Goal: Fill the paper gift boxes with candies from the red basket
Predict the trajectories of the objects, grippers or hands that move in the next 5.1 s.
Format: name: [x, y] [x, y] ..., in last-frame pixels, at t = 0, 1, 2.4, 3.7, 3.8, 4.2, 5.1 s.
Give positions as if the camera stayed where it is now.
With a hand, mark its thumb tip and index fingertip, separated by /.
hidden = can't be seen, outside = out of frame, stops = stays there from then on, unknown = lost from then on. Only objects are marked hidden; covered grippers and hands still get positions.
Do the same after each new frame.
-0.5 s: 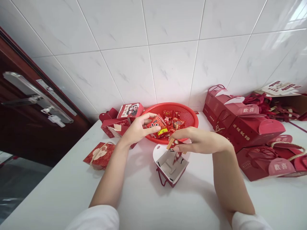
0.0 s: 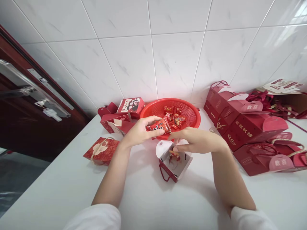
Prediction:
small red gift box with cord handles: [174, 162] [175, 164] [181, 163] [185, 165] [185, 165] [189, 165] [196, 164]
large red snack packet: [159, 127] [177, 159] [177, 159] hidden hidden hidden hidden
left hand: [166, 131]/[165, 122] [171, 145]/[172, 149] [177, 155]/[179, 149] [187, 168]/[182, 160] [185, 167]/[181, 160] [188, 165]/[185, 159] [190, 153]/[193, 136]
right hand: [173, 149]/[171, 147] [181, 148]/[183, 150] [195, 156]/[193, 152] [188, 163]/[194, 157] [190, 159]/[202, 157] [205, 151]/[205, 152] [195, 159]/[198, 154]

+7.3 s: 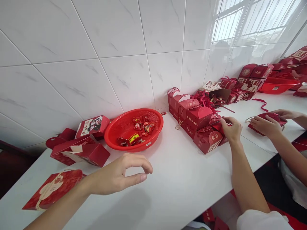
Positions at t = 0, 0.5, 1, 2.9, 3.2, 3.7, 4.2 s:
small red gift box with cord handles: [224, 129] [224, 129] [225, 129] hidden [215, 131] stops
dark red gift box with white lining: [61, 139] [61, 139] [61, 139] hidden [96, 149] [150, 176] [150, 180]
right hand: [221, 119]/[221, 119] [206, 140]/[224, 124] [211, 138]/[219, 127] [156, 158]/[155, 160] [154, 142]/[151, 138] [156, 164]/[161, 171] [157, 190]/[152, 168]

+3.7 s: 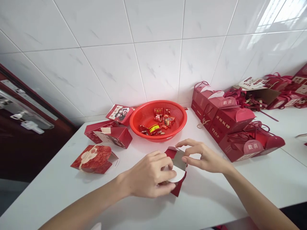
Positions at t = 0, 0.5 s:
left hand: [174, 181]/[171, 179] [164, 178]/[165, 176]
right hand: [182, 160]/[186, 167] [180, 185]/[173, 161]

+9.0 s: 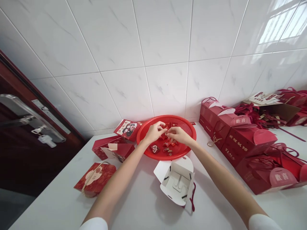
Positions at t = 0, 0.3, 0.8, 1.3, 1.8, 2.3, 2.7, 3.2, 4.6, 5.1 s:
bunch of red wrapped candies: [166, 132] [172, 129] [174, 129] [178, 126] [178, 125] [179, 124] [179, 125] stops
left hand: [167, 129]/[165, 127] [170, 128]/[172, 129] [173, 127]/[170, 132] [154, 132]/[156, 130] [159, 138]/[159, 134] [160, 127]/[163, 127] [161, 126]/[164, 126] [170, 131]/[165, 133] [172, 132]/[173, 125] [174, 128]/[173, 126]
right hand: [166, 135]/[167, 136] [167, 131]/[170, 130] [171, 130]/[173, 128] [177, 127]/[178, 128] [176, 126]/[176, 125] [177, 126]/[178, 125] [177, 126]/[178, 125] [176, 127]/[178, 125] [176, 127]/[175, 128] [177, 125]/[177, 126]

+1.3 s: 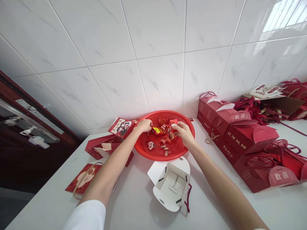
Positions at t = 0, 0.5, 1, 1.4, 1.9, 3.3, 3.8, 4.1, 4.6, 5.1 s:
left hand: [150, 129]/[152, 127] [155, 136]/[155, 132] [155, 124]/[159, 125] [157, 123]/[160, 124] [165, 128]/[161, 130] [167, 130]/[168, 122] [168, 126]/[169, 123] [171, 129]/[169, 129] [170, 127]/[168, 127] [168, 124]/[167, 125]

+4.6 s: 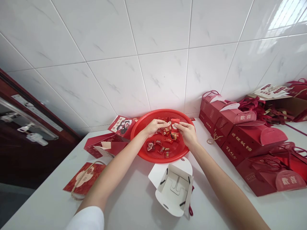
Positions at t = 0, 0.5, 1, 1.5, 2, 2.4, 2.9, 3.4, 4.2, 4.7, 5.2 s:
left hand: [171, 126]/[169, 127] [170, 123]/[168, 125] [172, 129]/[171, 123] [158, 132]/[162, 130] [156, 136]/[156, 134] [163, 132]/[163, 127] [156, 136]/[160, 134] [161, 130]/[165, 131] [167, 132]/[166, 133] [165, 146]/[169, 135] [164, 147]/[163, 138]
right hand: [174, 124]/[174, 125] [176, 123]/[176, 123] [176, 123]/[177, 123] [178, 123]/[179, 122] [177, 126]/[176, 122] [174, 129]/[174, 124] [174, 128]/[174, 124] [172, 127]/[172, 125] [177, 122]/[180, 126] stops

